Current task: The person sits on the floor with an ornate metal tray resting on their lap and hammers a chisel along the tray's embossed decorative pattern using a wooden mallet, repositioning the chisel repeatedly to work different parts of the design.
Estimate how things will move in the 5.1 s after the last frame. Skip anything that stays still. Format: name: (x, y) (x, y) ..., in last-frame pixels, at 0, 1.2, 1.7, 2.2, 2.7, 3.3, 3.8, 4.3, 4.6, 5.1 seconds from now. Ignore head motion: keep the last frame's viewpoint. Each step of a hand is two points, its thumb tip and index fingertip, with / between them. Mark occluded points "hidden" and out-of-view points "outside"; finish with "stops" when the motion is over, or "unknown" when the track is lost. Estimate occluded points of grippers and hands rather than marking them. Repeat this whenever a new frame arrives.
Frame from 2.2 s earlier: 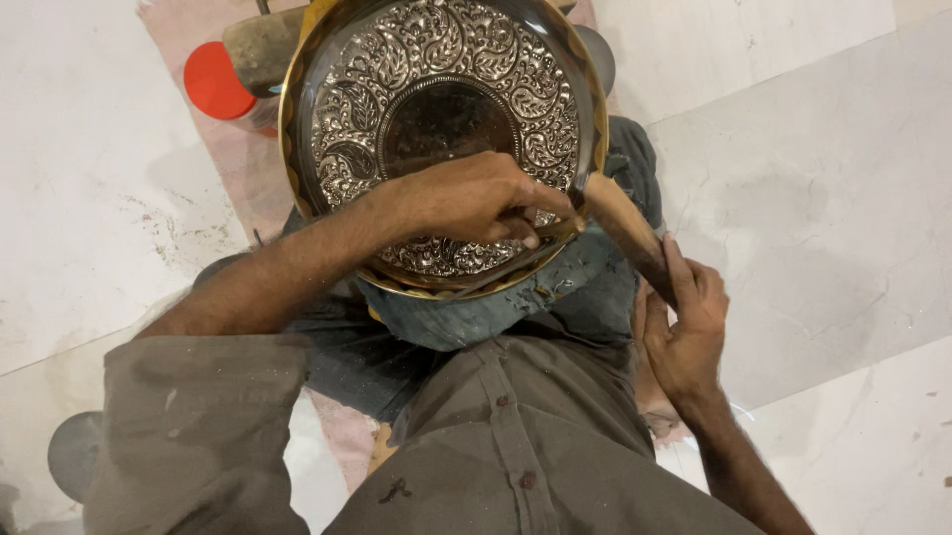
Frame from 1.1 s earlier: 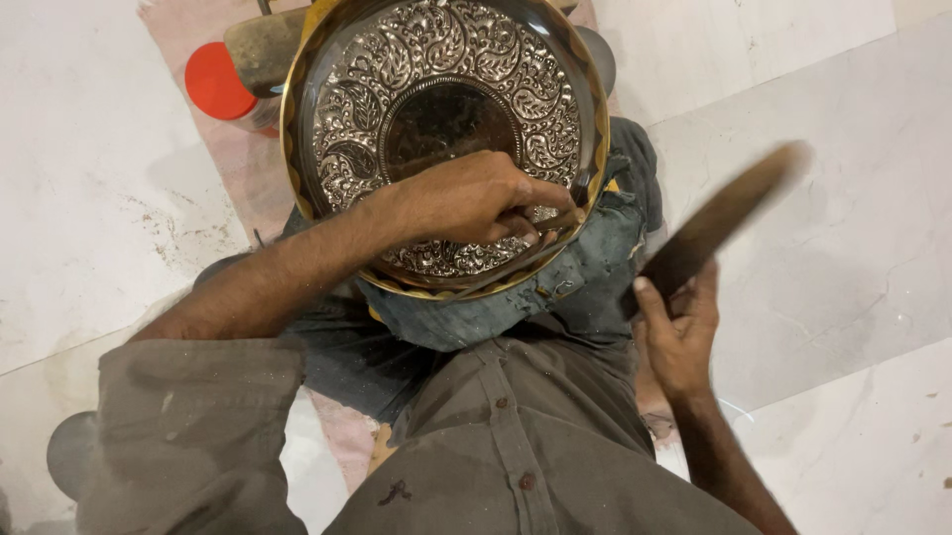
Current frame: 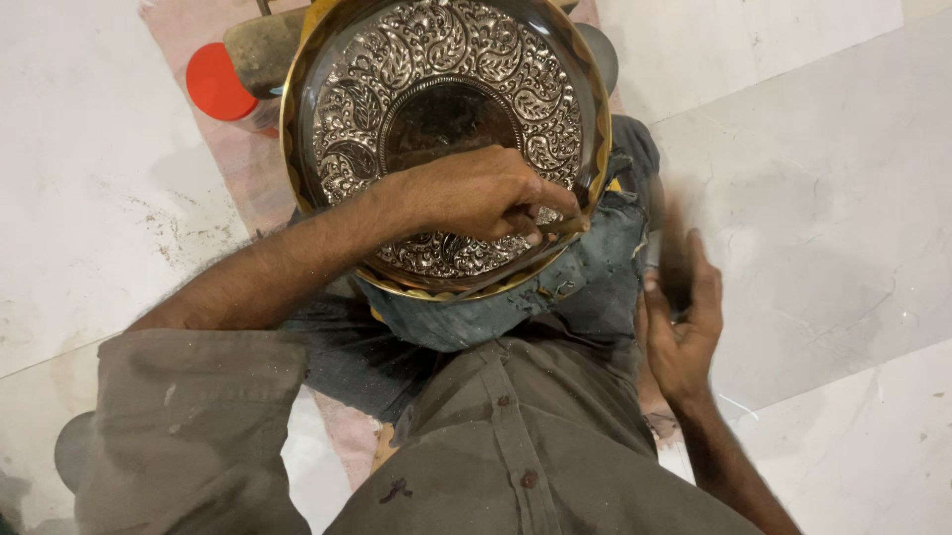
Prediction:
wooden mallet stick: (675, 253) (655, 253) (613, 119) outside (691, 82) (704, 156) (682, 162) (690, 170) (767, 163) (798, 177)
small chisel: (558, 227) (561, 228) (430, 152) (511, 222) (582, 126) (591, 135) (598, 138) (599, 140) (602, 142) (603, 146)
left hand: (538, 246)/(579, 220) (541, 247)/(582, 225) (438, 182)/(445, 125) (527, 244)/(522, 198) (570, 152)/(611, 95) (562, 150)/(620, 120) (566, 150)/(617, 121) (572, 153)/(621, 129) (571, 157)/(630, 131) (573, 155)/(633, 133)
right hand: (654, 284)/(691, 239) (650, 302)/(679, 249) (587, 186)/(615, 148) (536, 9)/outside (661, 172)/(691, 114) (692, 218)/(738, 159) (684, 220)/(722, 159) (681, 223)/(720, 169) (691, 224)/(744, 173) (682, 223)/(721, 188)

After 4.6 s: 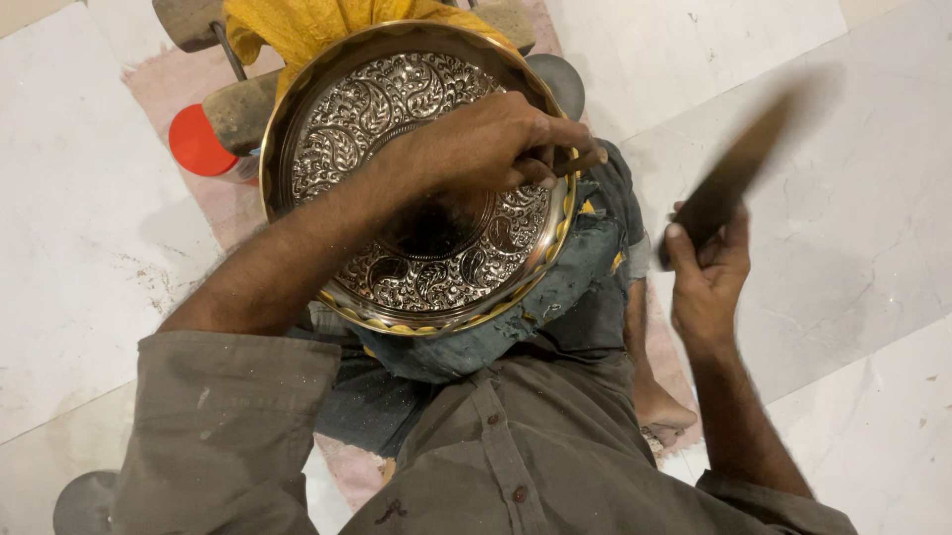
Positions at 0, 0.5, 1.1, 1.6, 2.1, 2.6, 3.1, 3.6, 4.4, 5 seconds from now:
wooden mallet stick: (736, 168) (768, 179) (651, 197) (674, 212) (629, 208) (648, 147) (654, 143) (674, 140) (649, 158) (699, 69)
small chisel: (577, 162) (579, 166) (576, 168) (579, 172) (560, 145) (558, 136) (561, 138) (564, 140) (561, 139) (536, 126)
left hand: (549, 179)/(602, 149) (551, 176)/(606, 151) (554, 180)/(603, 154) (553, 183)/(609, 159) (546, 169)/(576, 132) (542, 162)/(581, 107) (547, 163)/(583, 107) (546, 162)/(589, 119) (540, 163)/(580, 115) (538, 151)/(554, 90)
right hand: (672, 232)/(717, 179) (664, 232)/(697, 195) (659, 243)/(691, 194) (661, 257)/(695, 212) (640, 269)/(656, 208) (679, 206)/(692, 142) (669, 200)/(689, 139) (668, 195)/(699, 137) (662, 223)/(679, 158) (660, 148)/(688, 65)

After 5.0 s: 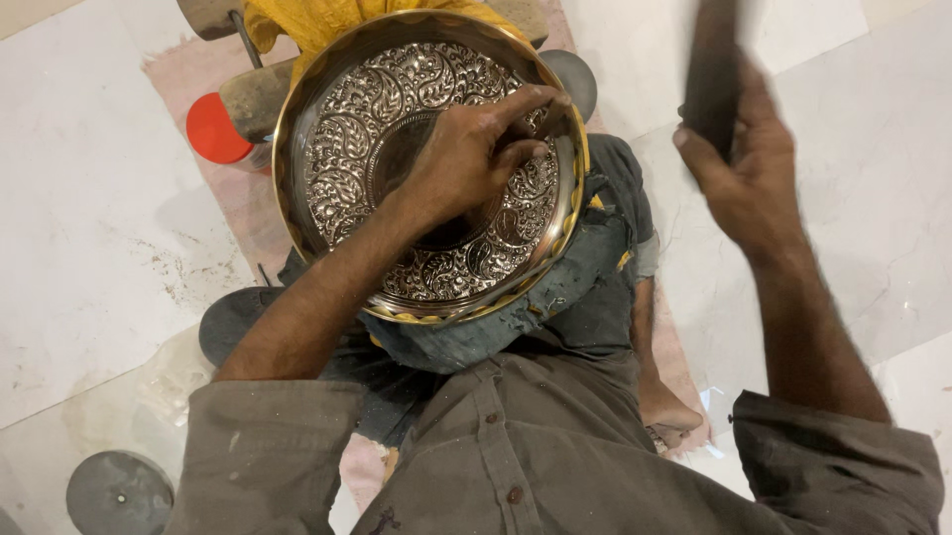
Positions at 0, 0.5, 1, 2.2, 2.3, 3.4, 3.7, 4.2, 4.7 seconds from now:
wooden mallet stick: (714, 67) (714, 61) (709, 66) (679, 94) (639, 112) (641, 109) (649, 109) (740, 92) (629, 125)
left hand: (549, 148)/(567, 86) (552, 148)/(571, 91) (552, 149)/(575, 95) (545, 152)/(568, 101) (543, 152)/(565, 102) (546, 151)/(559, 106) (544, 153)/(561, 102) (546, 157)/(564, 103) (530, 157)/(535, 100)
right hand: (672, 147)/(703, 62) (656, 134)/(688, 61) (659, 140)/(689, 71) (674, 165)/(689, 94) (681, 163)/(680, 96) (702, 149)/(699, 91) (704, 159)/(709, 97) (692, 153)/(736, 83) (667, 181)/(675, 118)

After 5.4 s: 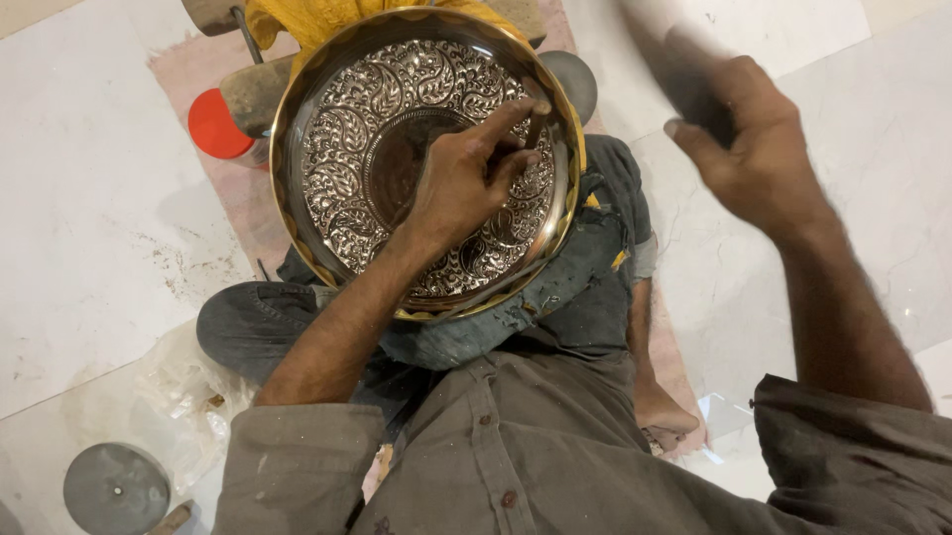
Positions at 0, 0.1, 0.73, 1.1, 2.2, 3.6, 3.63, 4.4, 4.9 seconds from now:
wooden mallet stick: (674, 67) (616, 86) (676, 89) (685, 94) (669, 122) (623, 118) (626, 112) (677, 48) (686, 55)
small chisel: (535, 128) (536, 127) (541, 129) (543, 130) (554, 135) (523, 139) (523, 138) (527, 132) (531, 132)
left hand: (533, 160)/(540, 103) (532, 157)/(542, 100) (533, 160)/(547, 103) (531, 160)/(548, 102) (543, 163)/(569, 122) (528, 167)/(519, 112) (528, 166)/(519, 110) (530, 164)/(529, 106) (529, 163)/(534, 108)
right hand: (669, 132)/(687, 43) (670, 128)/(665, 62) (669, 141)/(678, 69) (685, 143)/(700, 73) (685, 171)/(710, 102) (678, 157)/(668, 98) (679, 150)/(672, 88) (653, 108)/(661, 39) (661, 114)/(670, 35)

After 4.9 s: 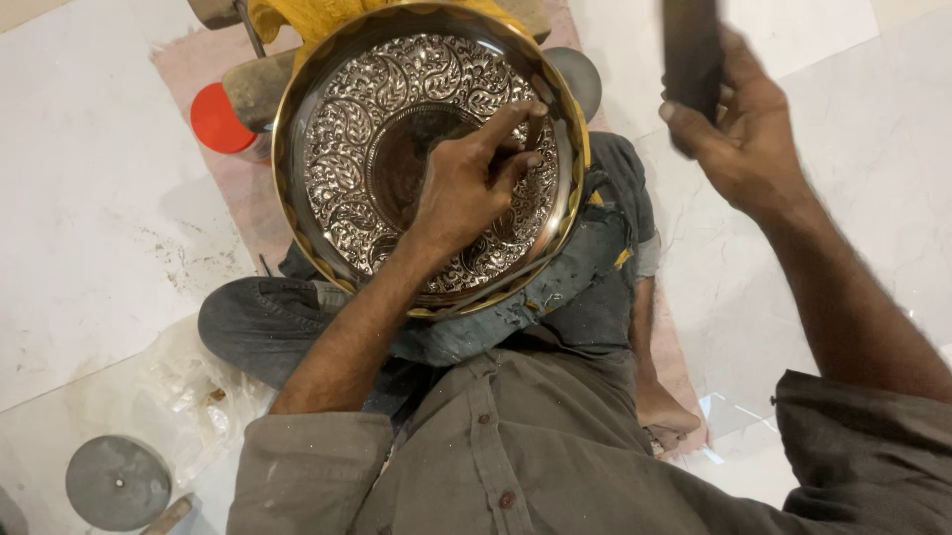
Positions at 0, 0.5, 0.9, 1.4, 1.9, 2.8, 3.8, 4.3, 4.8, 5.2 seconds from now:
wooden mallet stick: (692, 52) (695, 55) (669, 81) (706, 70) (635, 108) (605, 69) (606, 54) (609, 53) (619, 63) (595, 99)
small chisel: (534, 129) (536, 131) (536, 132) (539, 133) (539, 128) (476, 145) (518, 140) (520, 140) stops
left hand: (532, 160)/(538, 105) (532, 161)/(544, 107) (533, 162)/(545, 109) (527, 161)/(543, 109) (530, 154)/(545, 105) (497, 169)/(479, 119) (519, 170)/(515, 112) (521, 170)/(520, 115) (523, 171)/(526, 114) (521, 170)/(520, 99)
right hand: (666, 111)/(676, 32) (663, 132)/(674, 53) (665, 132)/(675, 60) (672, 135)/(696, 65) (674, 165)/(679, 100) (583, 137)/(616, 107) (636, 117)/(617, 36) (644, 119)/(625, 45) (645, 124)/(636, 52) (652, 132)/(632, 71)

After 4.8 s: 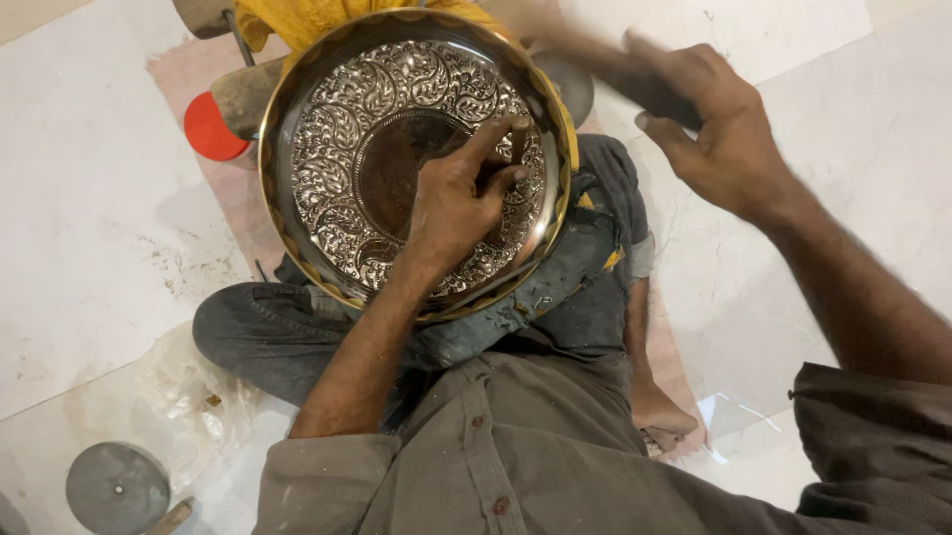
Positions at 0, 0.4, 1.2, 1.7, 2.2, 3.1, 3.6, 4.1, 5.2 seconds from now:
wooden mallet stick: (610, 65) (588, 101) (663, 75) (611, 113) (625, 43) (616, 97) (617, 98) (619, 96) (656, 168)
small chisel: (518, 143) (520, 145) (527, 146) (511, 146) (503, 153) (510, 158) (514, 157) (518, 155) (423, 185)
left hand: (517, 174)/(519, 117) (516, 173)/(513, 102) (517, 173)/(533, 119) (513, 168)/(515, 115) (520, 175)/(500, 128) (514, 180)/(502, 122) (512, 180)/(507, 126) (520, 186)/(519, 124) (449, 207)/(420, 156)
right hand: (638, 125)/(626, 54) (646, 133)/(623, 73) (652, 142)/(654, 70) (674, 158)/(654, 101) (669, 102)/(651, 28) (667, 104)/(641, 41) (683, 108)/(645, 62) (684, 117)/(660, 65) (629, 244)/(654, 192)

